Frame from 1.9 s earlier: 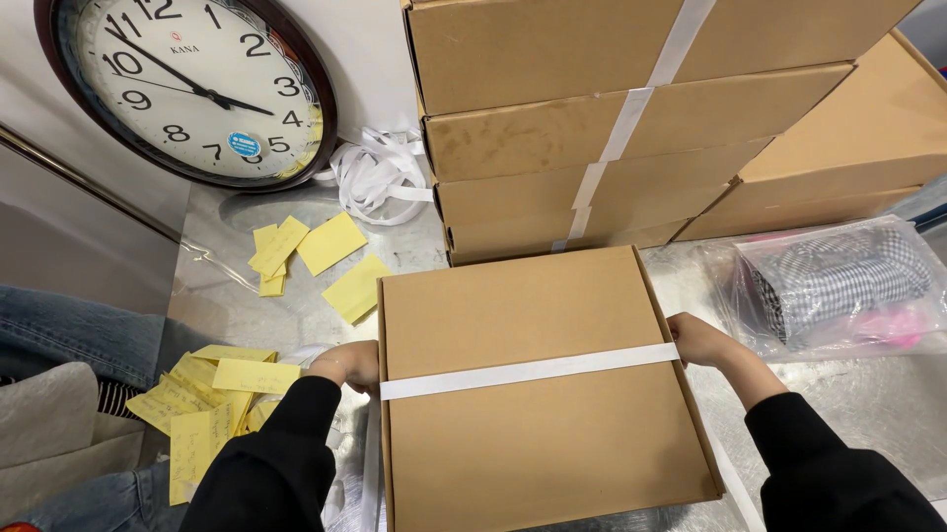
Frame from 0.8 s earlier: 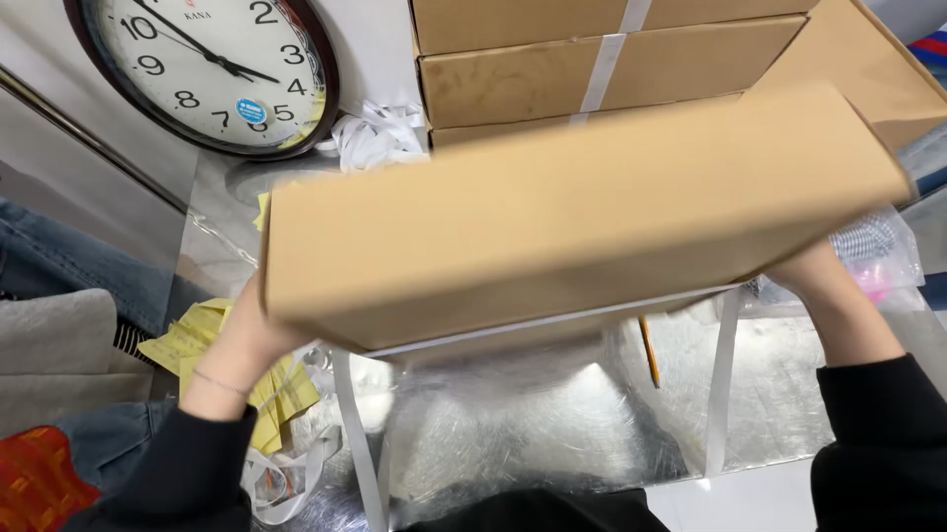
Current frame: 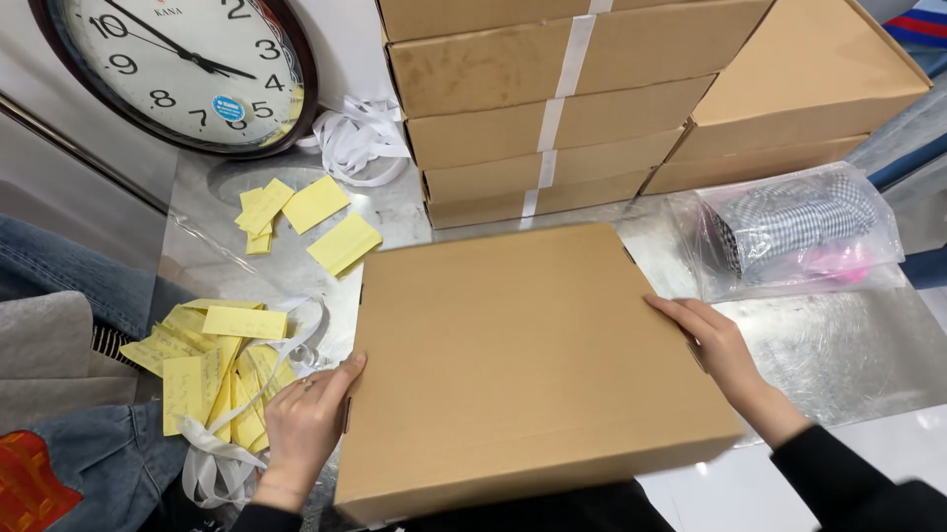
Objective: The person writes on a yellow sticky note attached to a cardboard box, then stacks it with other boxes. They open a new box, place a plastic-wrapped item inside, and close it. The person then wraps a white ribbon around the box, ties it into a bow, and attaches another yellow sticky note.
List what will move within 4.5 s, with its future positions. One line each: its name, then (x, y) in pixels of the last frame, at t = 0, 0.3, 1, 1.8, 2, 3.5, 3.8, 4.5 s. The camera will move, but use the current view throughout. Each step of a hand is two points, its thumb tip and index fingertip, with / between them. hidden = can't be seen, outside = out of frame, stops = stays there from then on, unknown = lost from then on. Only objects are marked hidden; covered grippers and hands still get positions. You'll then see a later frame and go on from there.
flat brown cardboard box: (525, 369) (518, 349) (523, 356) stops
long white ribbon: (638, 408) (678, 444) (337, 346) (510, 244) (520, 238) (520, 314) (513, 311) (533, 333)
left hand: (343, 370)/(362, 359) (362, 373)/(380, 363) (285, 329)/(297, 322) (541, 199)/(543, 188) (561, 217)/(579, 192) outside outside (526, 403)/(483, 394)
right hand: (679, 331)/(651, 298) (664, 328)/(637, 291) (697, 280)/(694, 271) (504, 242)/(500, 242) (496, 230)/(501, 261) (752, 79)/(760, 82) (675, 65)/(677, 68) unknown

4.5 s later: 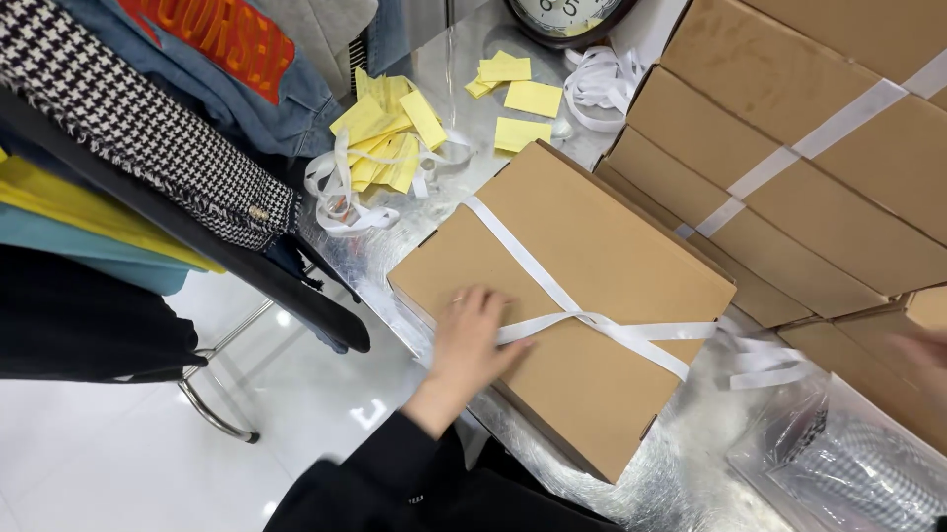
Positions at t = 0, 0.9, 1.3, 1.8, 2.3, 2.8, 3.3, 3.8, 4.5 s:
flat brown cardboard box: (562, 307) (562, 307) (562, 307) (562, 307) (562, 307) (562, 299) (552, 317) (552, 322) (588, 166)
long white ribbon: (580, 315) (594, 287) (584, 259) (589, 287) (590, 279) (582, 285) (564, 312) (561, 315) (588, 288)
left hand: (524, 342)/(507, 303) (561, 266)/(548, 297) (564, 257)/(565, 273) (553, 324)/(550, 339) (510, 359)/(514, 377) (485, 379)/(488, 390) (446, 390)/(447, 402) (451, 411)/(455, 403) (379, 294)/(376, 266)

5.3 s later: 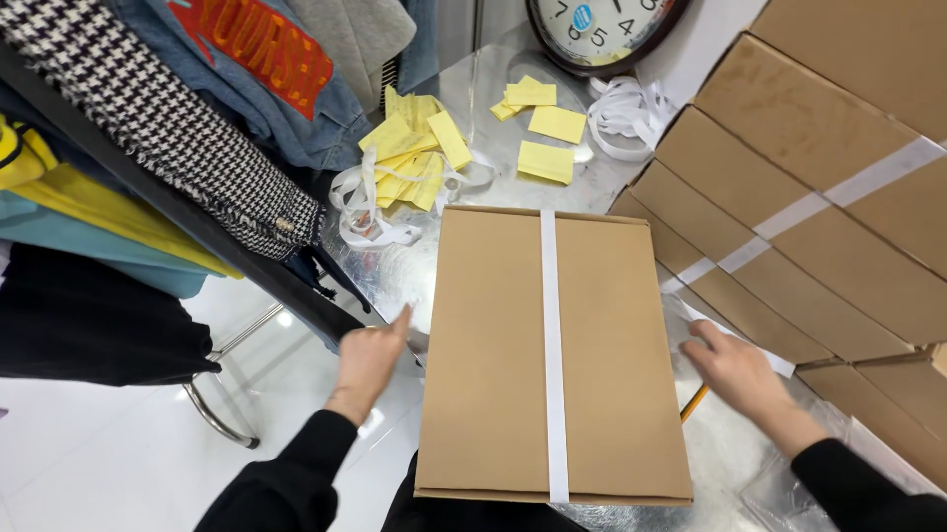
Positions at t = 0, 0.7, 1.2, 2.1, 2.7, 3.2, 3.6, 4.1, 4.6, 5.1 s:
long white ribbon: (553, 352) (562, 351) (562, 362) (560, 362) (553, 354) (568, 348) (575, 340) (546, 336) (551, 334) (546, 323)
left hand: (378, 346)/(405, 307) (527, 251)/(540, 256) (605, 275)/(612, 271) (598, 279)/(604, 275) (632, 278)/(635, 287) (598, 341)/(592, 318) (621, 333)/(572, 342) (563, 318)/(570, 313) (487, 309)/(481, 311) (526, 309)/(515, 306)
right hand: (701, 358)/(690, 347) (654, 327)/(667, 299) (628, 329)/(639, 296) (647, 314)/(676, 300) (593, 302)/(605, 284) (677, 347)/(672, 349) (735, 325)/(727, 324) (515, 339)/(519, 327) (560, 354)/(556, 348) (600, 344)/(596, 339)

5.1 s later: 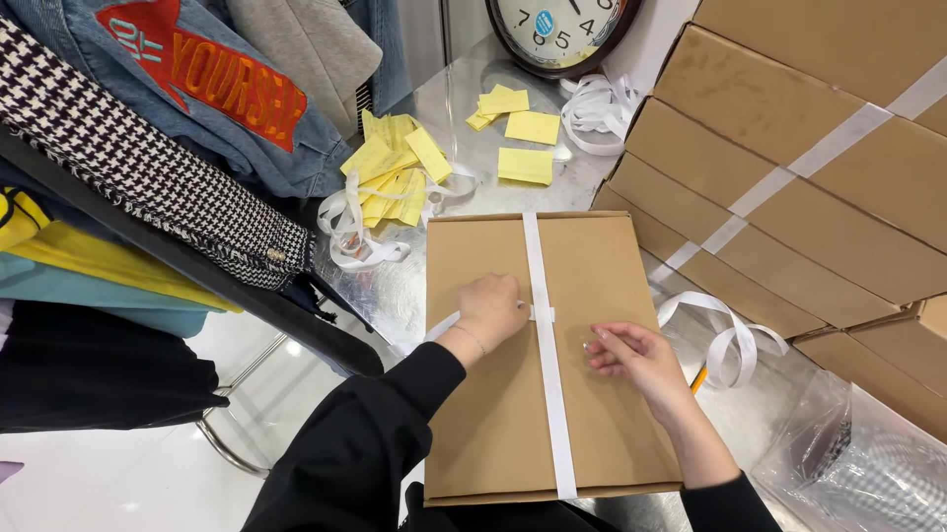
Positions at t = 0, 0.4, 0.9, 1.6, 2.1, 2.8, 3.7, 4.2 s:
long white ribbon: (543, 319) (541, 314) (547, 325) (544, 331) (561, 318) (539, 327) (561, 327) (548, 318)
left hand: (521, 308)/(511, 305) (535, 304)/(522, 316) (488, 305)/(484, 312) (414, 314)/(425, 320) (573, 357)/(561, 308) (633, 373)/(617, 327) (638, 226)/(626, 283) (505, 307)/(504, 276)
right hand: (596, 333)/(592, 329) (558, 309)/(563, 304) (792, 321)/(799, 328) (840, 327)/(844, 335) (828, 308)/(836, 317) (659, 286)/(661, 291) (608, 258)/(602, 258) (601, 252)/(582, 283)

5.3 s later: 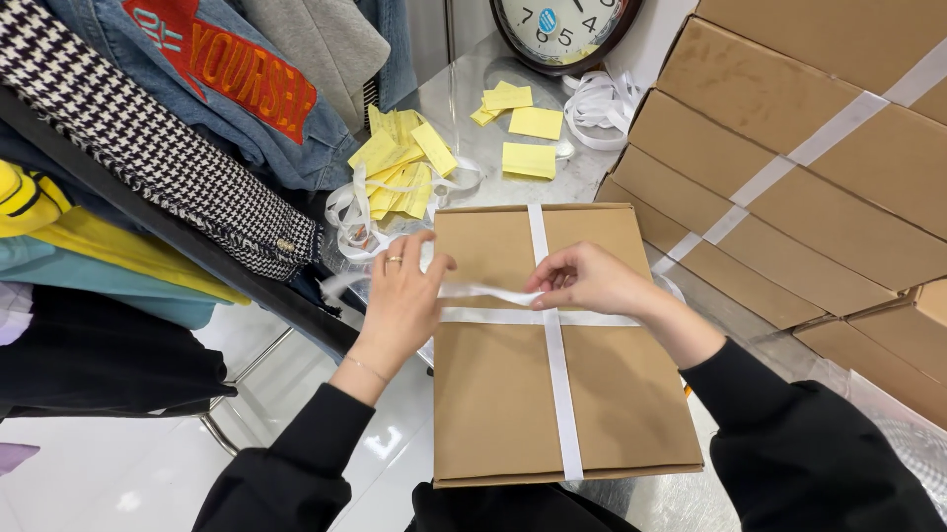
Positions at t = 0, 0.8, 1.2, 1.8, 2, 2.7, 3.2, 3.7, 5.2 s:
long white ribbon: (550, 313) (587, 320) (579, 326) (562, 353) (561, 319) (559, 329) stops
left hand: (439, 295)/(450, 272) (540, 301)/(549, 321) (460, 338)/(452, 375) (442, 323)/(441, 348) (527, 318)/(527, 334) (543, 313)/(535, 304) (392, 325)/(385, 323) (333, 336)/(323, 328) (498, 321)/(494, 321)
right hand: (536, 313)/(532, 293) (497, 341)/(487, 350) (476, 339)/(471, 325) (451, 332)/(451, 336) (563, 299)/(562, 305) (588, 309)/(590, 311) (587, 312)/(590, 317) (698, 303)/(694, 336) (696, 288)/(698, 279)

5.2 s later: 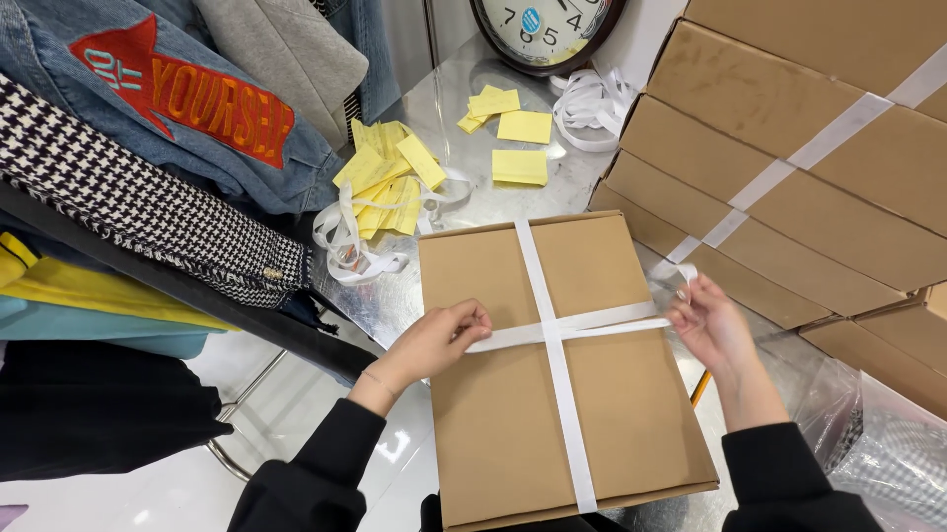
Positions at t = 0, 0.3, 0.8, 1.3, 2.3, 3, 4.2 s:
flat brown cardboard box: (556, 364) (556, 364) (556, 364) (556, 364) (556, 364) (547, 362) (541, 345)
left hand: (488, 332)/(484, 332) (560, 317)/(570, 316) (583, 275)/(600, 279) (592, 272)/(585, 332) (375, 309)/(386, 322) (414, 382)/(420, 365) (408, 365)/(425, 365)
right hand: (689, 283)/(691, 274) (597, 256)/(582, 252) (575, 310)/(573, 325) (590, 308)/(598, 313) (693, 329)/(681, 344) (675, 328)/(633, 332) (682, 317)/(640, 331)

